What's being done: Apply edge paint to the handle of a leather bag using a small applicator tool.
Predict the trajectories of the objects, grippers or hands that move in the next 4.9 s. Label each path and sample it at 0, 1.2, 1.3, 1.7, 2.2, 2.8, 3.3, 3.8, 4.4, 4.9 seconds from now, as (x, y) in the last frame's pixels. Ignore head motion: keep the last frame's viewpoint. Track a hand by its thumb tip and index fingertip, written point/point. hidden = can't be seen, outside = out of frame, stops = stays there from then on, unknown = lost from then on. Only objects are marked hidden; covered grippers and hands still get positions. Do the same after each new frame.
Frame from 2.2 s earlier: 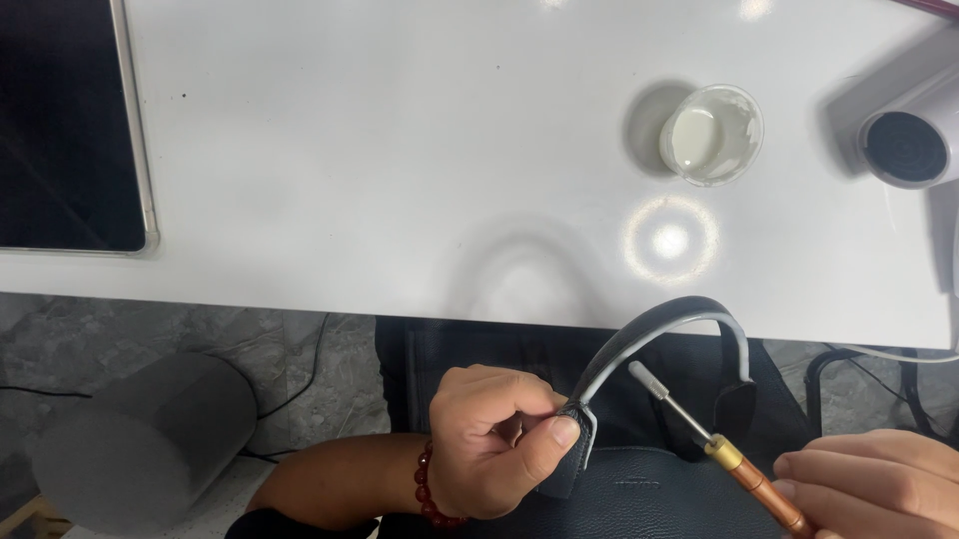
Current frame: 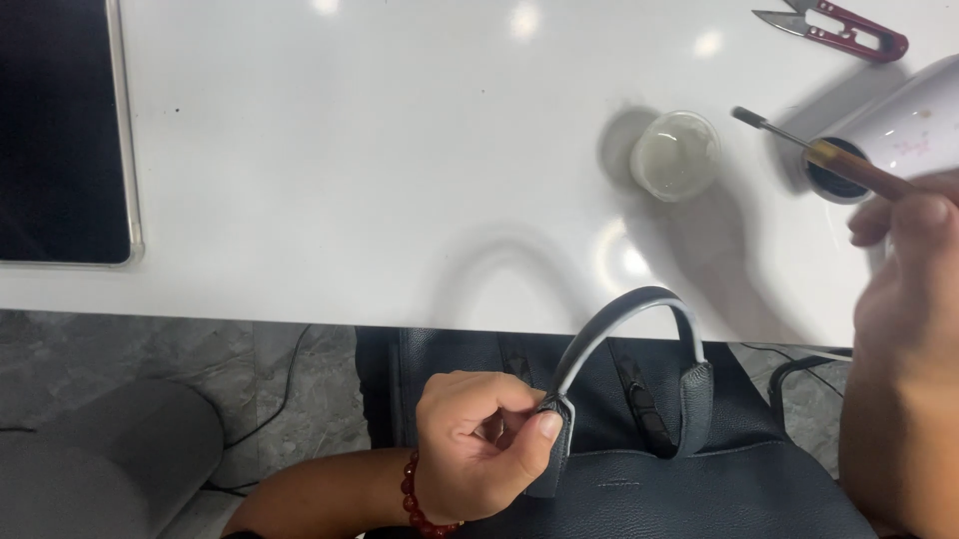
edge paint applicator with wooden handle: (833, 159) (773, 418) (768, 439) (729, 447) (734, 443) (725, 447) (718, 455) (739, 438) (729, 436) (722, 451)

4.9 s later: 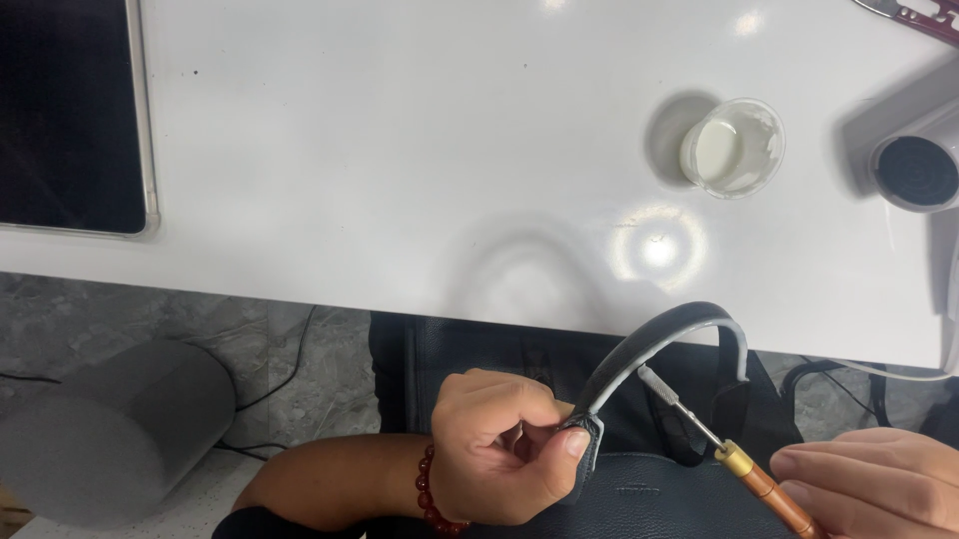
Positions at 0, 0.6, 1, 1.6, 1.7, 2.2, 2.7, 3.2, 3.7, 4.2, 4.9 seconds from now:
edge paint applicator with wooden handle: (739, 463) (749, 448) (770, 438) (757, 437) (766, 437) (758, 448) (739, 450) (738, 450) (729, 451) (726, 457) (743, 444)
dark leather bag with arched handle: (622, 470) (625, 470) (626, 470) (628, 470) (628, 469) (629, 471) (632, 470) (636, 469) stops
right hand: (777, 506)/(789, 486) (788, 504)/(794, 483) (795, 473)/(808, 473) (772, 498)/(804, 491) (793, 480)/(805, 473) (779, 489)/(804, 488) (782, 505)/(786, 484) (789, 496)/(793, 489) (802, 509)/(784, 483) (790, 507)/(777, 483) (776, 503)/(794, 487)

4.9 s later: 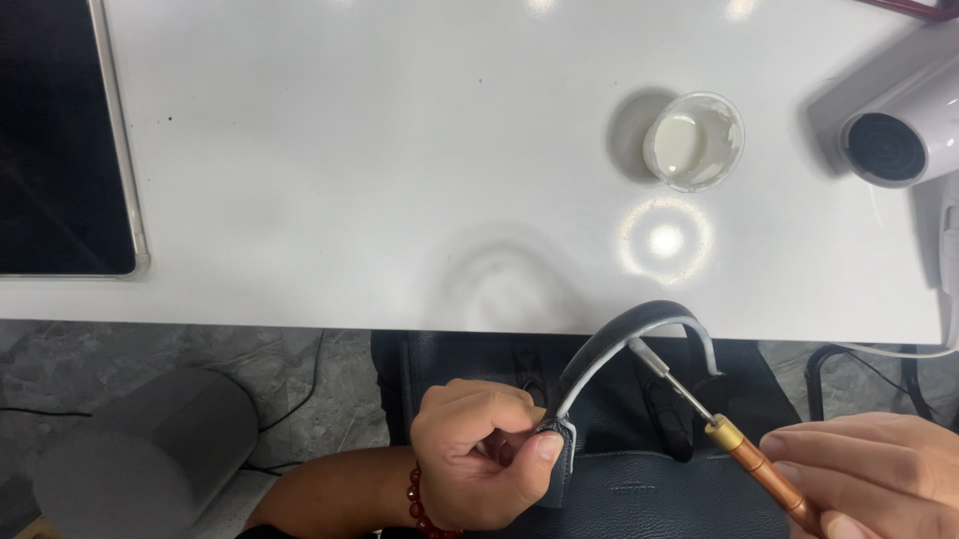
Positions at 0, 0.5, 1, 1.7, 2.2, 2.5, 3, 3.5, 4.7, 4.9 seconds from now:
edge paint applicator with wooden handle: (730, 437) (732, 441) (718, 451) (763, 441) (784, 427) (771, 440) (778, 435) (785, 429) (742, 445) (726, 453)
right hand: (765, 496)/(781, 479) (793, 504)/(785, 483) (780, 500)/(772, 482) (832, 469)/(815, 469) (865, 459)/(828, 457) (850, 463)/(828, 469) unknown

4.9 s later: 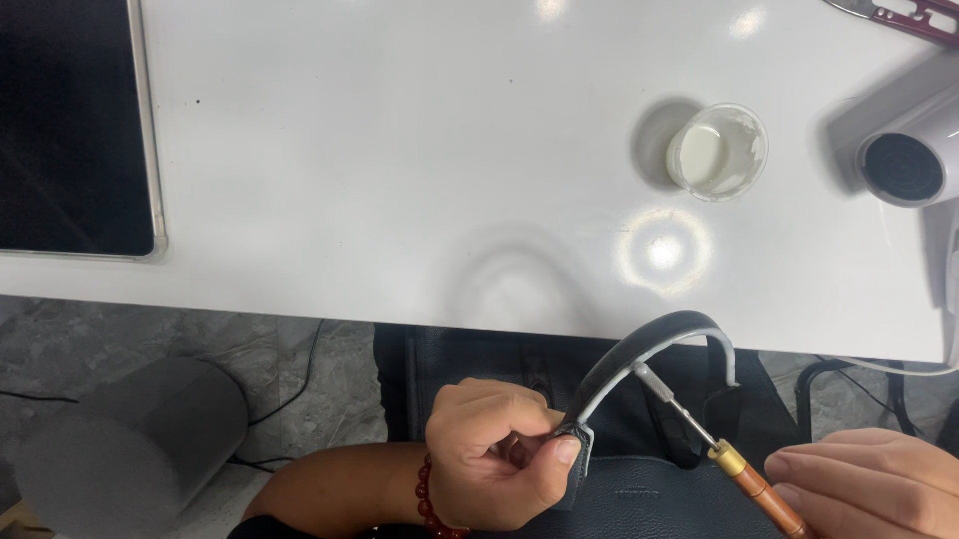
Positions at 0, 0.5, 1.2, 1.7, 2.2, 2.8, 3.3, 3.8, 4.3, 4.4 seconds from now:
edge paint applicator with wooden handle: (731, 461) (724, 466) (744, 449) (722, 451) (748, 447) (718, 454) (720, 453) (713, 467) (706, 479) (717, 476)
right hand: (771, 515)/(782, 486) (758, 510)/(775, 491) (788, 512)/(788, 480) (770, 512)/(779, 489) (784, 508)/(790, 486) (765, 506)/(773, 487) (756, 507)/(770, 492) (749, 515)/(760, 495) (753, 510)/(759, 500) (760, 516)/(766, 498)

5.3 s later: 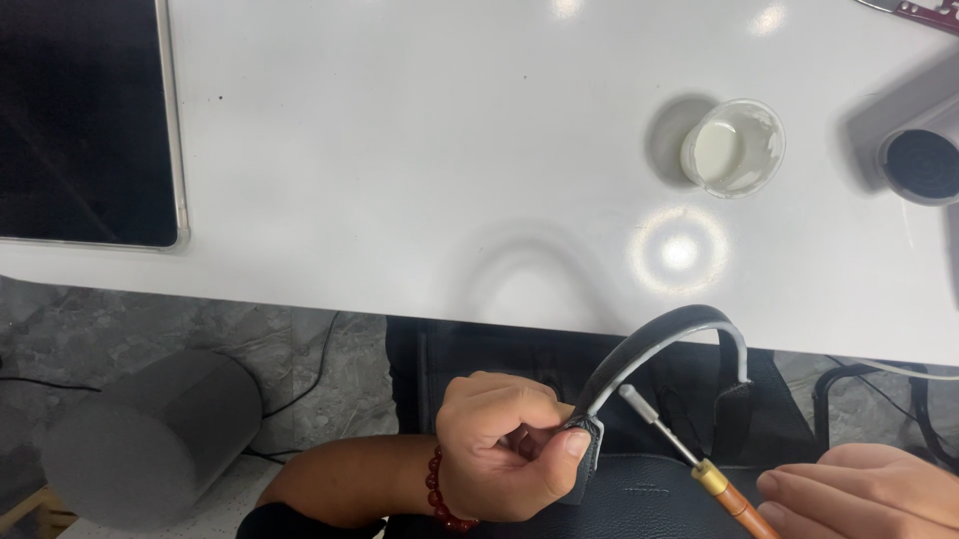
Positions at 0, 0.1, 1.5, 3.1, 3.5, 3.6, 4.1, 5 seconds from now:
edge paint applicator with wooden handle: (715, 481) (717, 471) (714, 493) hidden (785, 427) (765, 455) (769, 446) (740, 455)
dark leather bag with arched handle: (632, 472) (631, 470) (628, 474) (635, 465) (634, 465) (631, 465) (617, 469) (602, 472)
left hand: (583, 423)/(567, 434) (584, 424)/(567, 434) (582, 425)/(568, 440) (557, 377)/(576, 397) (562, 391)/(569, 406) (577, 401)/(561, 424) (580, 412)/(565, 425) (574, 414)/(562, 429)

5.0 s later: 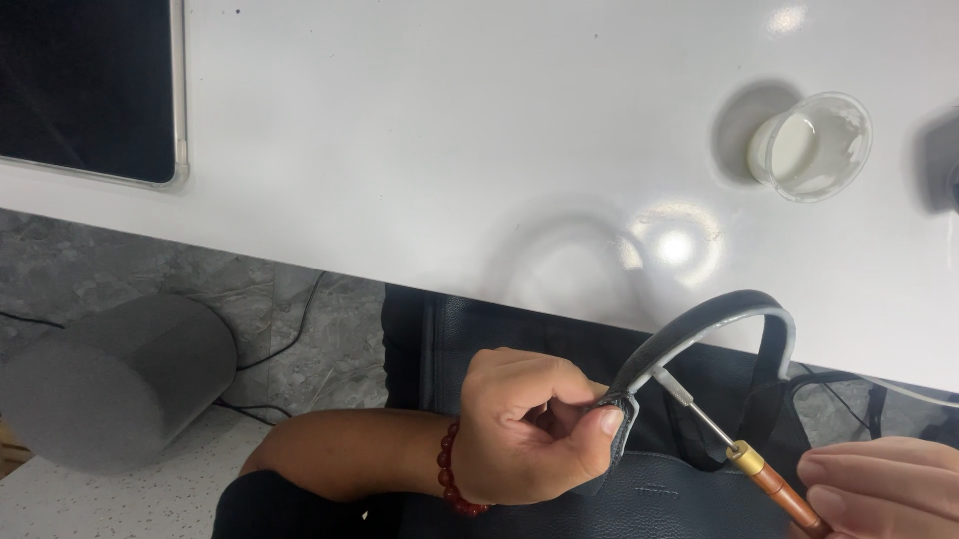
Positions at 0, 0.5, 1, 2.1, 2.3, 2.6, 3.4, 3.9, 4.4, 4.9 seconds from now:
edge paint applicator with wooden handle: (751, 461) (763, 450) (752, 457) (735, 467) (748, 470) (733, 468) (764, 453) (784, 441) (951, 286) (949, 214)
dark leather bag with arched handle: (643, 470) (647, 471) (649, 471) (653, 474) (654, 474) (653, 474) (652, 476) (653, 475) (660, 473) (672, 470)
left hand: (616, 409)/(599, 422) (616, 414)/(595, 425) (614, 413)/(596, 427) (616, 413)/(598, 427) (615, 413)/(595, 427) (616, 413)/(597, 428) (617, 418)/(600, 429) (616, 416)/(598, 430) (608, 392)/(593, 411) (601, 385)/(589, 403)
right hand: (791, 510)/(818, 484) (828, 515)/(836, 489) (810, 516)/(829, 491) (794, 522)/(803, 504) (805, 511)/(823, 494) (802, 522)/(809, 502) (826, 500)/(883, 475) (882, 508)/(902, 468) outside outside

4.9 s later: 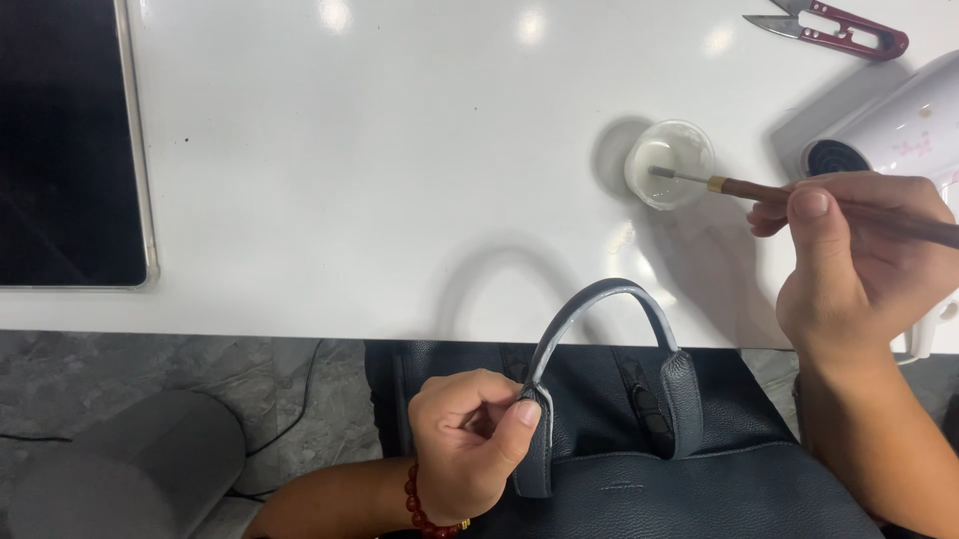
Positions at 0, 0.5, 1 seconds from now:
edge paint applicator with wooden handle: (779, 198) (838, 293) (700, 407)
left hand: (532, 400)/(527, 419) (532, 401)/(523, 425) (545, 416)/(534, 432)
right hand: (811, 185)/(812, 192) (894, 334)/(873, 334) (773, 447)/(804, 407)

